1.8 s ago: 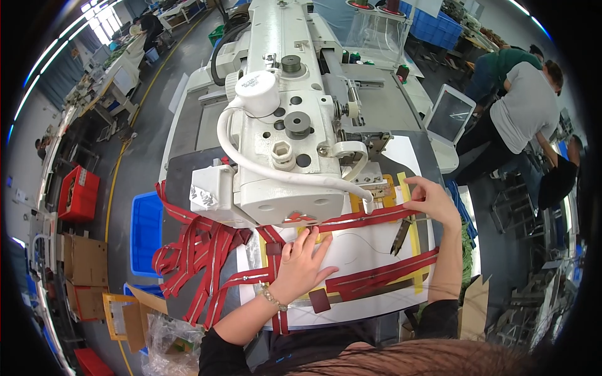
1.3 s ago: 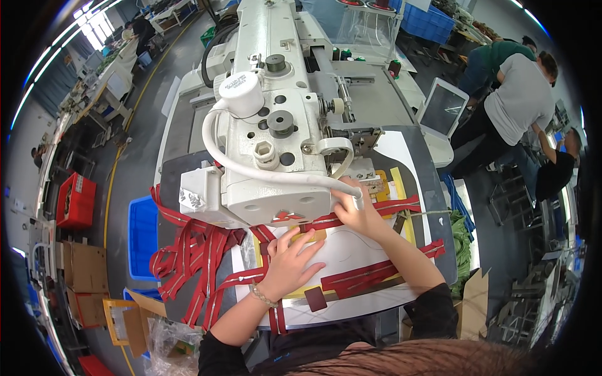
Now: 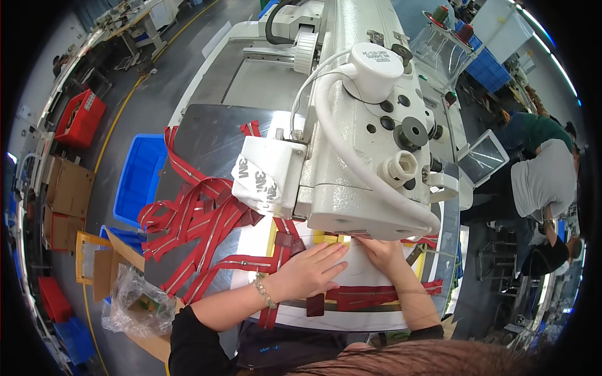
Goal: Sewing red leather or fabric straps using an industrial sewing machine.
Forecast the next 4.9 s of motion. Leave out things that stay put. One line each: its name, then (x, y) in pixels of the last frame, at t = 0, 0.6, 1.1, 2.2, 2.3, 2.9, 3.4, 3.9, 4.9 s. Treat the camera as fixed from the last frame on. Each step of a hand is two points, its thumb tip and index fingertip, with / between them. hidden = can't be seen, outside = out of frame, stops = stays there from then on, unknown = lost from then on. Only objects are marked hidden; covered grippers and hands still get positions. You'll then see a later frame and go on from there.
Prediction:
red zipper strip: (423, 243) (428, 245) (429, 238) (421, 235) (421, 235) (419, 236) (423, 236) (427, 237) (393, 237)
left hand: (335, 286)/(345, 264) (334, 286)/(344, 264) (335, 288)/(342, 263) (333, 288)/(342, 264) (334, 286)/(341, 264) (337, 288)/(346, 264) (313, 247)/(315, 238) (311, 244)/(319, 242) (318, 247)/(331, 233)
right hand: (362, 242)/(356, 235) (361, 246)/(357, 237) (360, 247)/(358, 235) (361, 246)/(358, 233) (361, 247)/(357, 234) (360, 249)/(355, 233) (350, 255)/(350, 241) (347, 250)/(353, 242) (343, 249)/(343, 234)

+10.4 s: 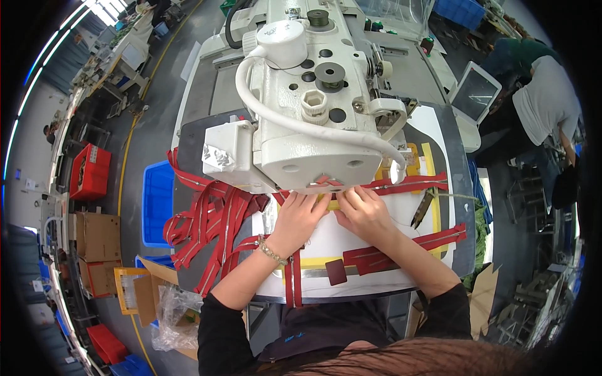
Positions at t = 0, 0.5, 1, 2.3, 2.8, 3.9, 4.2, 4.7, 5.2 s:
red zipper strip: (388, 187) (387, 186) (385, 186) (388, 172) (391, 185) (403, 190) (402, 196) (396, 224) (335, 262)
left hand: (326, 212)/(329, 193) (326, 212)/(330, 193) (321, 213)/(324, 194) (318, 200)/(316, 185) (323, 211)/(307, 186) (323, 213)/(313, 211) (319, 209)/(315, 207) (334, 222)/(337, 199) (326, 233)/(338, 197)
right hand: (341, 210)/(341, 192) (341, 211)/(342, 192) (340, 212)/(340, 194) (346, 200)/(350, 191) (347, 209)/(353, 202) (350, 193)/(357, 190) (350, 198)/(359, 204) (352, 267)/(370, 265) (340, 268)/(343, 265)

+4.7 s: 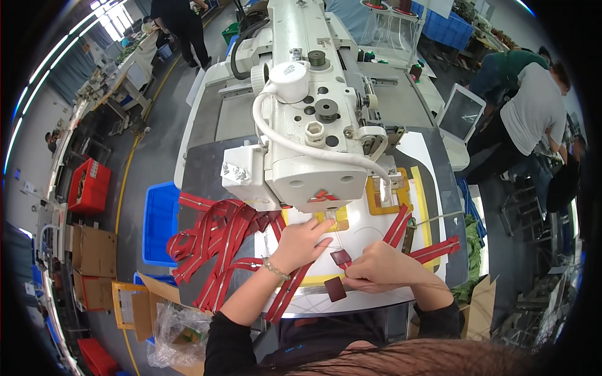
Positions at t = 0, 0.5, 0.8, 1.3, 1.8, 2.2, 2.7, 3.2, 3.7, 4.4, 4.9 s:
red zipper strip: (388, 241) (332, 278) (330, 261) (333, 261) (334, 259) (337, 253) (283, 268) (228, 211) stops
dark red leather tab: (335, 289) (335, 289) (335, 289) (335, 289) (335, 289) (335, 289) (335, 289) (335, 289) (337, 291) (341, 280) (334, 244)
left hand: (330, 242)/(332, 220) (322, 250)/(333, 217) (320, 246)/(321, 215) (322, 248)/(326, 217) (321, 245)/(323, 215) (309, 234)/(307, 220) (276, 238)/(256, 225) (222, 227)/(211, 227) (327, 295)/(341, 283) (338, 283)/(342, 283) (334, 255)/(334, 249)
right hand: (348, 279)/(365, 278) (336, 281)/(339, 278) (331, 260)/(331, 259) (332, 272)/(328, 265) (331, 273)/(327, 263) (332, 266)/(326, 257) (338, 261)/(331, 252) (352, 236)/(350, 233) (357, 228)/(355, 226) (341, 271)/(339, 272) (339, 246)/(337, 246)

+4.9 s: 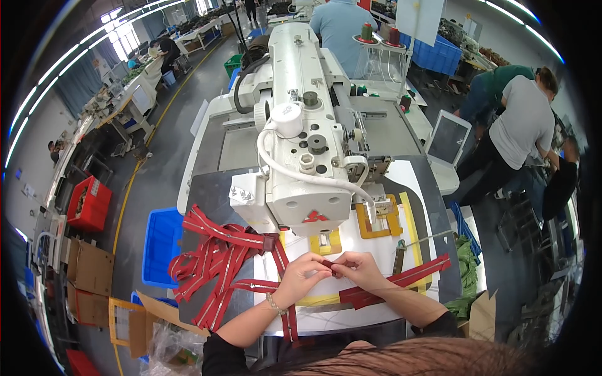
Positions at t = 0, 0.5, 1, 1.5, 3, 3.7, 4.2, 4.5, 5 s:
dark red leather tab: (328, 266) (326, 267) (326, 268) (325, 268) (323, 270) (324, 241) stops
left hand: (329, 277)/(329, 271) (324, 270)/(321, 268) (323, 268)/(318, 268) (323, 269)/(319, 268) (321, 272)/(309, 276) (317, 264)/(312, 259) (327, 271)/(324, 247) (328, 267)/(324, 243) (315, 270)/(319, 244)
right hand: (334, 268)/(332, 269) (327, 280)/(328, 270) (327, 278)/(328, 272) (327, 277)/(328, 273) (324, 278)/(324, 278) (328, 237)/(331, 240) (326, 236)/(328, 240) (327, 235)/(329, 240) (343, 252)/(331, 243)

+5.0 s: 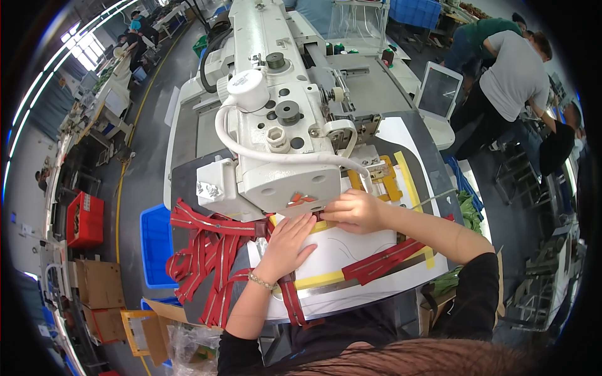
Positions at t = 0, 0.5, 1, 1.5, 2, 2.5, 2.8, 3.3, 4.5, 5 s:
red zipper strip: (393, 255) (393, 255) (393, 255) (393, 255) (401, 256) (387, 221) (362, 205) (366, 202) (357, 199) (350, 205)
right hand: (341, 224)/(327, 216) (345, 225)/(329, 219) (341, 225)/(329, 219) (391, 233)/(396, 205) (390, 270)/(389, 256) (377, 221)/(376, 221) (348, 210)/(351, 208) (348, 196)/(349, 201) (368, 208)/(357, 205) (366, 213)/(351, 212)

